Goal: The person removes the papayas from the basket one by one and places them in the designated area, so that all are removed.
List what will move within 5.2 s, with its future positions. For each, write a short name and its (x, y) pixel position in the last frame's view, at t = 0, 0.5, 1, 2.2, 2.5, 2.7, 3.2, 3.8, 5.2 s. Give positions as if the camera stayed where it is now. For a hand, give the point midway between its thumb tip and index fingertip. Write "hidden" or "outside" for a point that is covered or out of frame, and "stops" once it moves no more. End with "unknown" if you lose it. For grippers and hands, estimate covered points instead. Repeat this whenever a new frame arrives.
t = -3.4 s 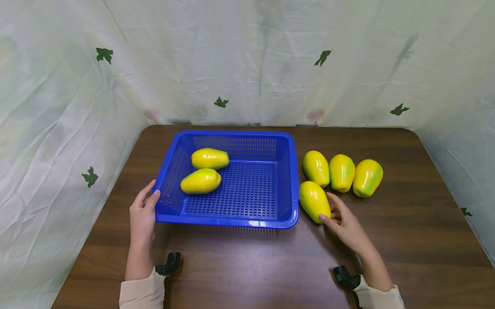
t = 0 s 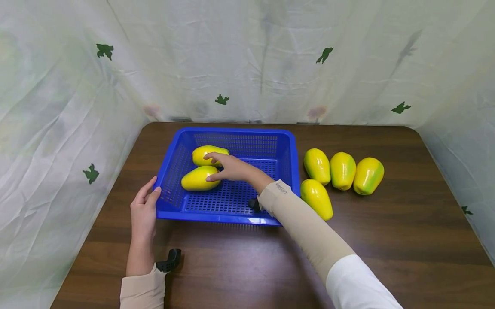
yellow-green papaya: (201, 179) (201, 178) (202, 180) (203, 161) (215, 158) (225, 156) (267, 168) (339, 188) (339, 210)
right hand: (198, 168) (199, 175) (199, 177) (207, 156) (220, 151) (232, 149) (275, 150) (341, 169) (338, 187)

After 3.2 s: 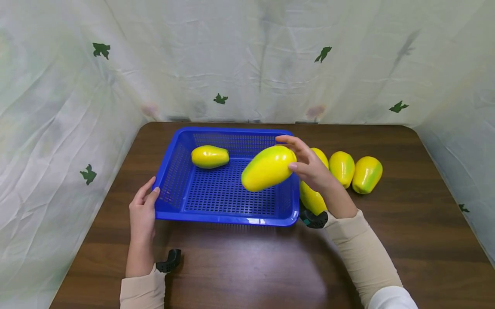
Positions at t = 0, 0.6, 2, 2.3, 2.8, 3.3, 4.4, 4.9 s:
yellow-green papaya: (268, 168) (341, 188) (341, 209) (352, 196) stops
right hand: (275, 150) (340, 168) (337, 187) (339, 182) (328, 167) (290, 145) (206, 150) (203, 155)

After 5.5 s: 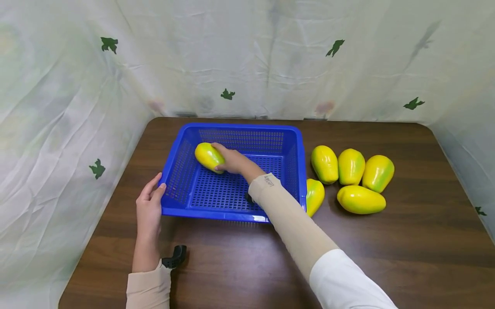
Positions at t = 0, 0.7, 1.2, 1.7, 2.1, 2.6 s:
yellow-green papaya: (210, 157) (212, 152) (215, 142) (247, 130) (293, 143) (331, 179)
right hand: (205, 156) (210, 151) (215, 141) (251, 134) (297, 149) (332, 184)

